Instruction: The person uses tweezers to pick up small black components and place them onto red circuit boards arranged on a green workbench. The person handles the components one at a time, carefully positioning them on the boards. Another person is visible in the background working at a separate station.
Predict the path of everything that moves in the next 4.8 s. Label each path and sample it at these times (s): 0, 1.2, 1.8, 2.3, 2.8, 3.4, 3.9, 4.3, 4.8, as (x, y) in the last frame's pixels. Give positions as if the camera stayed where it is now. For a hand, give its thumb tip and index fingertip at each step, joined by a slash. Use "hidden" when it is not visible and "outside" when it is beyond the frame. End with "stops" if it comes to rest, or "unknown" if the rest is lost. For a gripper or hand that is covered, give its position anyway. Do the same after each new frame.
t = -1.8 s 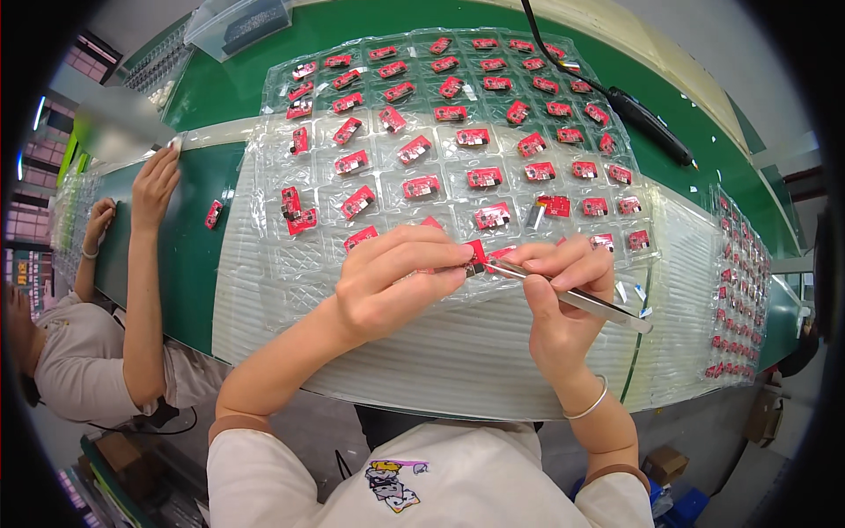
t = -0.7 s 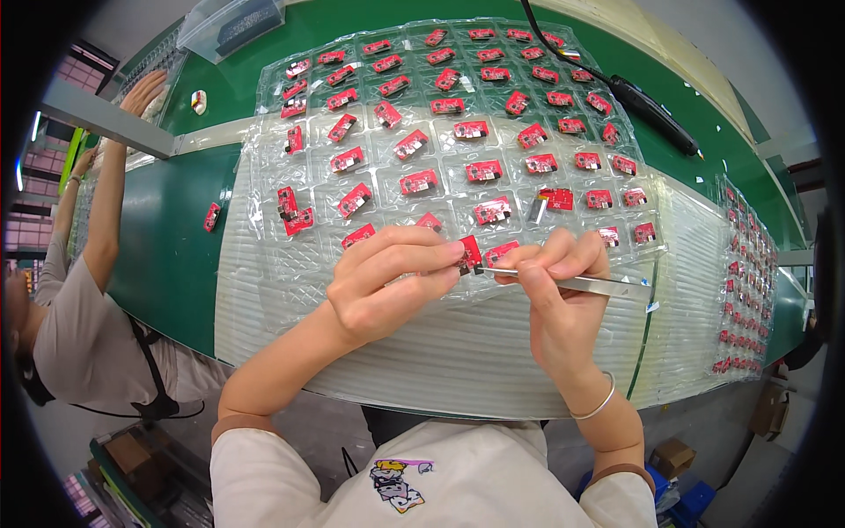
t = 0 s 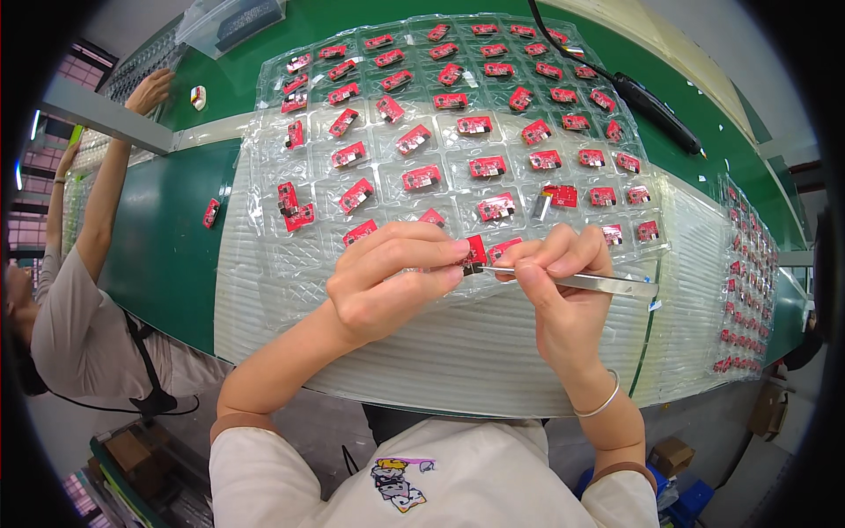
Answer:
metal tweezers: (570, 280) (577, 276) (585, 299) (583, 296) (576, 303) (572, 303) (555, 324) (573, 299) (588, 277)
red circuit board: (473, 255) (459, 270) (457, 277) (447, 279) (464, 265) (461, 267) (461, 260) (452, 269) (372, 284)
left hand: (452, 274)/(451, 267) (472, 274)/(470, 253) (485, 272)/(481, 256) (481, 272)/(476, 259) (469, 269)/(468, 247) (468, 271)/(467, 250) (465, 262)/(467, 244) (470, 265)/(472, 247) (340, 293)/(333, 286)
right hand: (516, 269)/(558, 269) (528, 263)/(567, 260) (530, 277)/(572, 280) (528, 272)/(568, 275) (513, 281)/(557, 287) (507, 281)/(546, 286) (499, 281)/(531, 298) (518, 272)/(553, 277) (535, 256)/(570, 257)

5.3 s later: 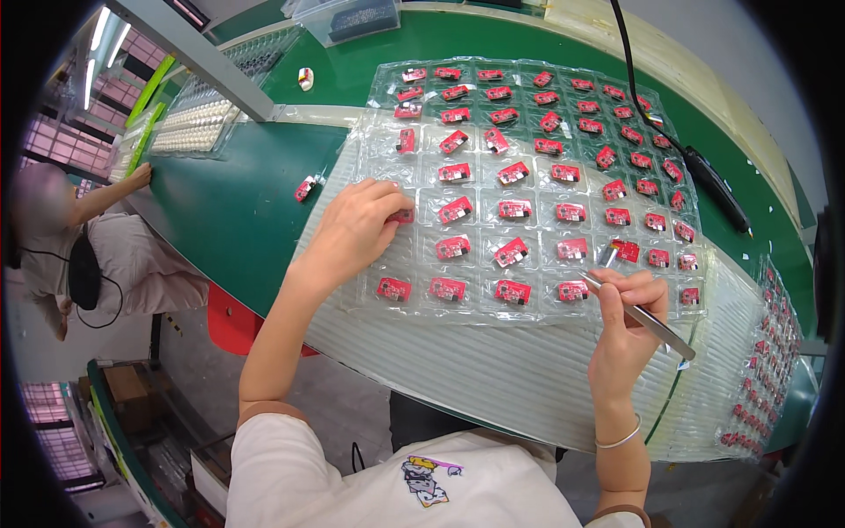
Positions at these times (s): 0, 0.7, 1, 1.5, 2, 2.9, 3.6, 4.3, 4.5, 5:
metal tweezers: (640, 314) (640, 312) (631, 306) (623, 312) (628, 311) (624, 315) stops
red circuit board: (400, 215) (533, 202) (531, 229) (544, 269) (552, 276) (543, 276) stops
left hand: (395, 219)/(405, 203) (542, 220)/(545, 193) (537, 251)/(538, 213) (534, 286)/(552, 253) (538, 287)/(552, 273) (528, 282)/(541, 278) (526, 287)/(543, 280) (527, 288)/(543, 282) (529, 289)/(544, 280) (536, 287)/(549, 278)
right hand: (599, 289)/(626, 295) (596, 288)/(621, 294) (590, 287)/(613, 292) (592, 297)/(614, 299) (595, 294)/(617, 298) (588, 296)/(609, 304) stops

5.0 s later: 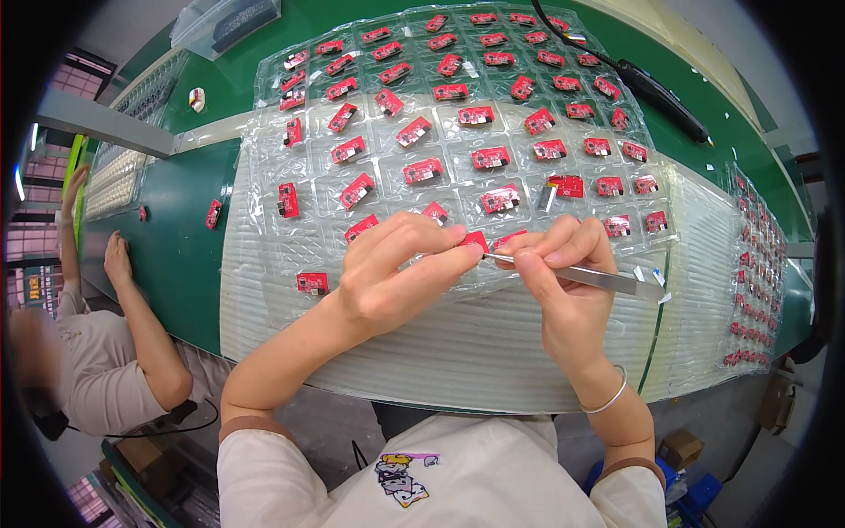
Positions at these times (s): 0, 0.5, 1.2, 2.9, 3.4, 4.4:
metal tweezers: (576, 275) (589, 264) (597, 259) (600, 252) (602, 255) (571, 286)
red circuit board: (473, 244) (390, 212) (295, 256) stops
red circuit board: (293, 132) (293, 132) (293, 132) (289, 141) (421, 169) (463, 254)
left hand: (461, 257)/(468, 247) (388, 226)/(391, 208) (219, 226)/(201, 196) (294, 152)/(301, 136) (430, 174)/(440, 142) (439, 278)/(448, 270)
right hand: (519, 258)/(554, 259) (542, 246)/(573, 248) (556, 237)/(582, 244) (561, 229)/(584, 239) (562, 234)/(587, 242) (514, 279)/(555, 272)

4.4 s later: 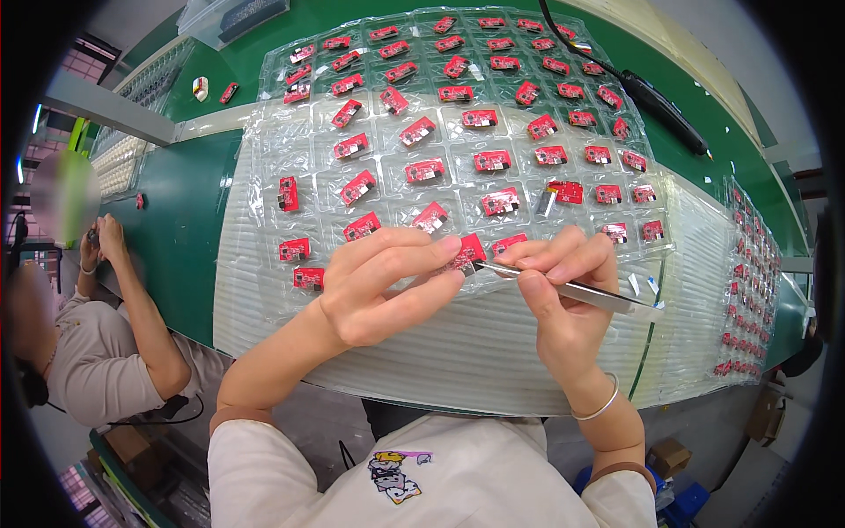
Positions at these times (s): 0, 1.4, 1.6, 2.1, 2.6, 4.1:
metal tweezers: (570, 289) hidden (574, 280) (586, 280) (576, 294) (579, 294)
red circuit board: (466, 253) (470, 257) (470, 258) (472, 251) (477, 256) (282, 162)
left hand: (440, 276)/(450, 268) (448, 273)/(448, 272) (447, 284)/(449, 269) (457, 267)/(465, 253) (465, 270)/(469, 256) (275, 171)/(273, 158)

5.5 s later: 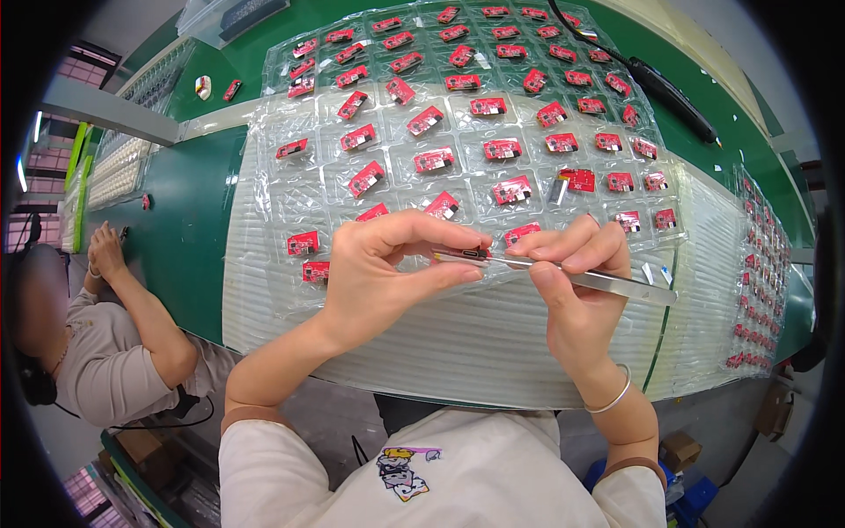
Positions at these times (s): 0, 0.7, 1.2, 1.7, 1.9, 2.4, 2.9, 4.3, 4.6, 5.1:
metal tweezers: (584, 279) (582, 282) (572, 309) (579, 274) (578, 275) (578, 279) (592, 267) (612, 272) (598, 283) (585, 283)
red circuit board: (462, 255) (473, 260) (473, 240) (474, 250) (473, 250) (474, 250) (470, 241) (293, 201) stops
red circuit board: (301, 88) (301, 88) (301, 88) (301, 88) (301, 88) (301, 88) (301, 88) (488, 217) (486, 248) (480, 242)
small black component: hidden (482, 269) (468, 324) (482, 265) (481, 264) (479, 264) hidden hidden hidden hidden
left hand: (470, 274)/(473, 240) (460, 278)/(459, 267) (453, 259)/(452, 254) (455, 269)/(444, 264) (456, 270)/(447, 263) (456, 268)/(446, 265) (462, 255)/(462, 248) (466, 235)/(468, 225) (464, 272)/(469, 265) (456, 268)/(466, 255)
right hand: (527, 272)/(573, 264) (524, 276)/(567, 268) (528, 299)/(574, 287) (524, 265)/(567, 264) (522, 265)/(565, 264) (518, 269)/(561, 267) (544, 252)/(586, 250) (566, 259)/(605, 256) (533, 280)/(585, 268) (527, 291)/(572, 285)

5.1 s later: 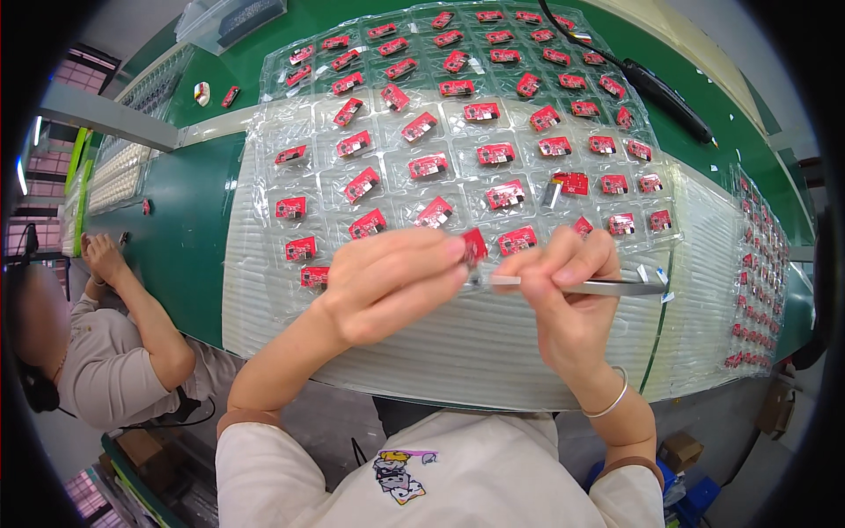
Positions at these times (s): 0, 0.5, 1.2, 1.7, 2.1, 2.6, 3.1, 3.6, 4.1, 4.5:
metal tweezers: (574, 285) (577, 277) (576, 278) (576, 281) (576, 286) (582, 289) (589, 284) (589, 274) (606, 272) (584, 291)
red circuit board: (471, 247) (472, 252) (473, 251) (473, 251) (472, 253) (472, 248) (350, 145) (291, 129) stops
red circuit board: (298, 75) (298, 75) (298, 75) (298, 75) (298, 75) (298, 75) (298, 75) (299, 76) (459, 167) (474, 247)
left hand: (448, 272)/(457, 259) (453, 277)/(451, 270) (452, 275)/(451, 272) (451, 276)/(451, 269) (455, 275)/(453, 270) (461, 269)/(451, 262) (353, 163)/(343, 150) (293, 84)/(294, 69) (430, 178)/(433, 157) (457, 267)/(453, 259)
right hand: (516, 294)/(562, 288) (523, 267)/(569, 263) (522, 270)/(566, 263) (520, 272)/(567, 268) (515, 276)/(562, 271) (522, 278)/(569, 272) (533, 266)/(577, 263) (535, 258)/(578, 256) (558, 257)/(599, 254) (526, 278)/(571, 272)

